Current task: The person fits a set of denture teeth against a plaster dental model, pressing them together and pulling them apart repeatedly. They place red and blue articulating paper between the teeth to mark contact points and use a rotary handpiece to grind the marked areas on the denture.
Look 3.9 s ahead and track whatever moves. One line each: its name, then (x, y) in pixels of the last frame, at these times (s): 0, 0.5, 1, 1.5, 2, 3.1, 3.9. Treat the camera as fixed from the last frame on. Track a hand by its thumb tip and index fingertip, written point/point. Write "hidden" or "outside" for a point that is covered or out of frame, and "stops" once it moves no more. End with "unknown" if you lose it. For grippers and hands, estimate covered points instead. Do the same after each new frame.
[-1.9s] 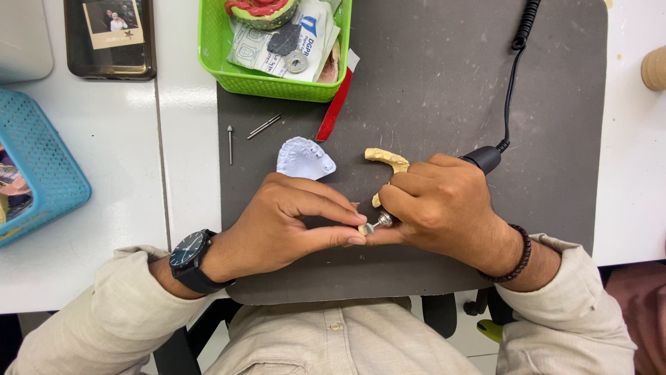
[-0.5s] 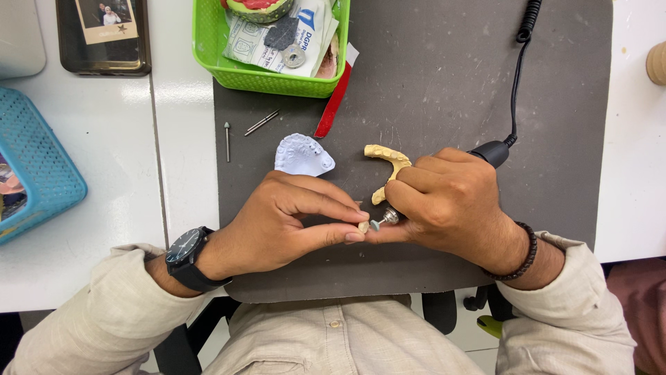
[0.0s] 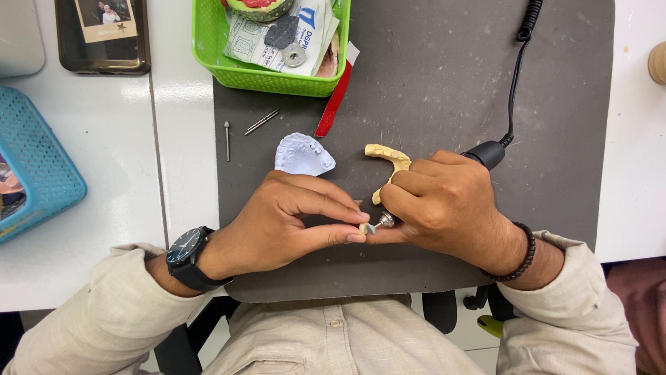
black rotary handpiece: (445, 181) (445, 182) (459, 176) (453, 164) (437, 188) (455, 103) (464, 112)
small tooth crown: (363, 228) (362, 228) (359, 205) (351, 205) hidden hidden (348, 205)
yellow lower dental model: (399, 162) (399, 162) (399, 162) (385, 173) (366, 199) (351, 157) (365, 180)
left hand: (354, 239)/(361, 223) (353, 239)/(359, 222) (348, 213)/(361, 196) (343, 216)/(352, 190) (347, 205)/(355, 182) (318, 157)/(331, 138) (335, 179)/(346, 161)
right hand: (358, 237)/(406, 206) (359, 237)/(407, 207) (361, 229)/(435, 202) (390, 176)/(393, 157) (372, 203)/(382, 184) (419, 106)/(420, 76) (376, 171)/(356, 156)

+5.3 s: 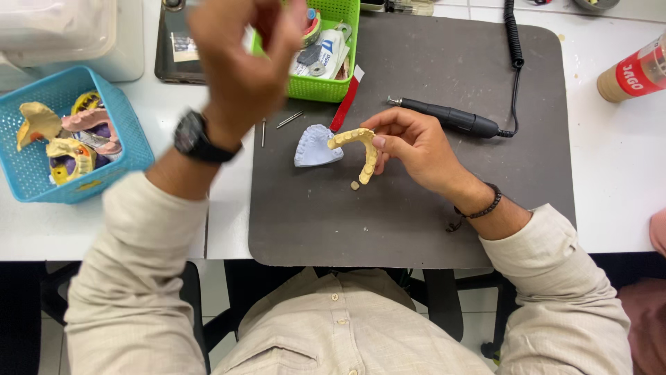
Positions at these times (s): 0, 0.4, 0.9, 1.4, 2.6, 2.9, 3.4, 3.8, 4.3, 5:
small tooth crown: (355, 185) (355, 185) (355, 185) hidden (344, 153) (348, 159) hidden hidden hidden hidden
yellow lower dental model: (363, 144) (366, 153) (369, 179) (402, 135) (373, 166) (371, 171) (371, 170) (378, 172) stops
right hand: (375, 139)/(363, 129) (378, 155)/(367, 138) (380, 186)/(369, 165) (416, 129)/(404, 119) (381, 167)/(374, 153) (378, 175)/(373, 159) (383, 172)/(375, 157) (394, 158)/(376, 160) stops

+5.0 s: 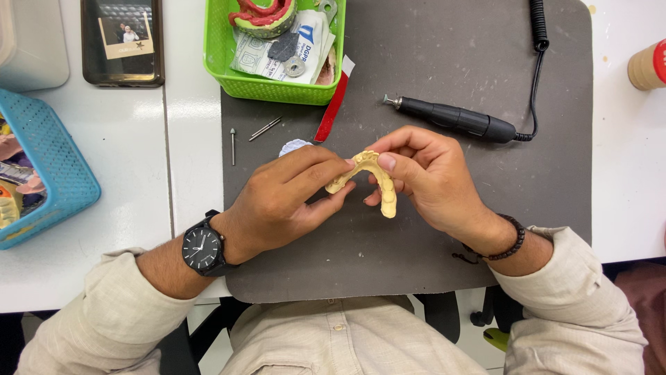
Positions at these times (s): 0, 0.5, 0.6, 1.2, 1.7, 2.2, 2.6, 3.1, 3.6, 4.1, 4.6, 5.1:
small tooth crown: hidden hidden hidden hidden (360, 188) (365, 182) hidden hidden hidden (366, 169) (364, 172) (361, 175)
yellow lower dental model: (371, 172) (370, 173) (371, 171) (372, 174) (364, 171) (352, 166) stops
left hand: (348, 190)/(350, 165) (349, 193)/(350, 166) (350, 193)/(349, 166) (348, 192)/(351, 165) (346, 208)/(363, 161) (342, 186)/(352, 164) (339, 188)/(351, 166) (341, 185)/(352, 165) (343, 180)/(346, 155) (339, 179)/(348, 151) (341, 188)/(349, 175) (341, 185)/(348, 173)
right hand: (385, 155)/(371, 152) (385, 156)/(372, 157) (386, 154)/(374, 155) (385, 158)/(372, 157) (381, 152)/(360, 154) (399, 164)/(400, 121) (362, 188)/(365, 163) (359, 179)/(365, 163) (361, 182)/(360, 160) (363, 178)/(366, 153) (359, 186)/(363, 170) (360, 180)/(374, 168)

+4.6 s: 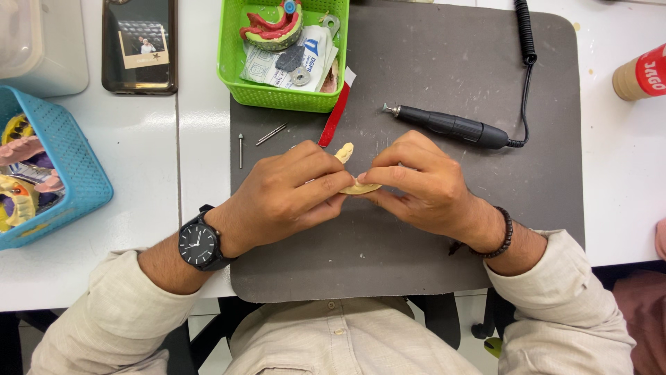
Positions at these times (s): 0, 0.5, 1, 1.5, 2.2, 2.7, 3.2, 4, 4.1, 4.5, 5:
small tooth crown: (364, 177) (362, 180) (364, 177) (359, 168) (336, 134) (355, 167) hidden hidden hidden hidden hidden
yellow lower dental model: (352, 177) (352, 173) (350, 170) (343, 148) (319, 114) (341, 149) (346, 168) (364, 171) (358, 156) (348, 142) (372, 151)
pale blue upper dental model: hidden hidden hidden hidden (410, 112) (427, 102) (371, 155) (363, 148) (353, 133) (344, 122) (353, 134)
left hand: (342, 193)/(350, 180) (342, 191)/(350, 178) (340, 185)/(354, 159) (344, 177)/(350, 112) (324, 145)/(322, 79) (340, 174)/(348, 113) (345, 182)/(356, 131) (357, 190)/(349, 120) (353, 175)/(341, 113) (342, 154)/(337, 113) (332, 163)/(333, 133)
right hand: (360, 192)/(364, 176) (361, 186)/(374, 174) (363, 184)/(368, 159) (354, 177)/(381, 147) (433, 96)/(425, 85) (467, 111)/(433, 76) (371, 189)/(373, 137) (373, 194)/(390, 128) (360, 192)/(387, 133) (358, 162)/(337, 160) (361, 179)/(374, 163)

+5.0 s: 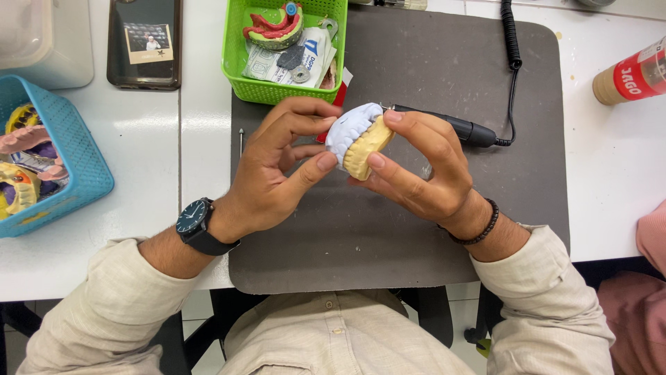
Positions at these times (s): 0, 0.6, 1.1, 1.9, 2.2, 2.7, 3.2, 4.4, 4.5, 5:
yellow lower dental model: (367, 149) (387, 178) (390, 192) (378, 156) (380, 154) (382, 159) (382, 168) (379, 175) (379, 173) (384, 178)
pale blue upper dental model: (350, 129) (362, 165) (366, 177) (352, 154) (354, 154) (354, 158) (355, 163) (352, 172) stops
left hand: (328, 160)/(330, 131) (344, 210)/(352, 151) (344, 220)/(360, 162) (345, 196)/(345, 119) (350, 196)/(345, 117) (346, 200)/(348, 125) (345, 205)/(352, 131) (342, 223)/(351, 148) (343, 223)/(351, 148) (340, 223)/(354, 155)
right hand: (357, 178)/(370, 159) (372, 184)/(383, 204) (364, 201)/(388, 212) (363, 206)/(385, 131) (370, 206)/(390, 128) (369, 208)/(387, 136) (362, 214)/(385, 158) (365, 220)/(387, 165) (364, 220)/(386, 167) (362, 225)/(385, 197)

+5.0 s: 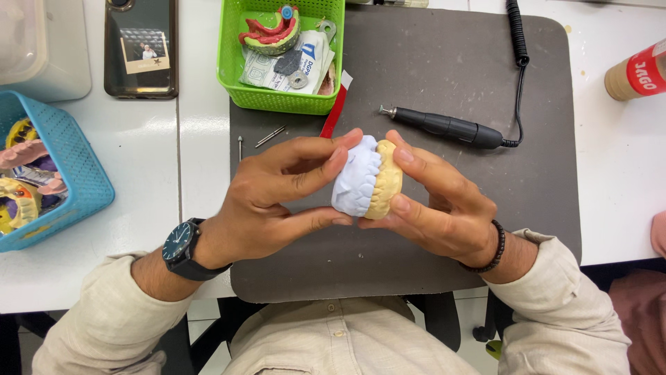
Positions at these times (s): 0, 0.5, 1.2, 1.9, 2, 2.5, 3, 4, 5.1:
yellow lower dental model: (386, 182) (387, 193) (393, 196) (394, 201) (390, 192) (399, 222) (393, 200) (363, 245) (351, 196)
pale blue upper dental model: (357, 178) (356, 193) (363, 194) (364, 198) (359, 191) (369, 217) (368, 194) (364, 219) (259, 130)
left hand: (342, 229)/(354, 162) (339, 243)/(354, 182) (339, 224)/(355, 195) (339, 225)/(357, 197) (339, 225)/(356, 186) (343, 240)/(361, 227) (341, 238)/(360, 190) (361, 252)/(366, 214) (237, 120)/(262, 105)
right hand: (365, 229)/(387, 203) (369, 241)/(391, 218) (384, 220)/(390, 228) (379, 218)/(386, 233) (381, 218)/(388, 223) (384, 216)/(387, 259) (372, 211)/(383, 238) (382, 230)/(388, 229) (375, 213)/(390, 164)

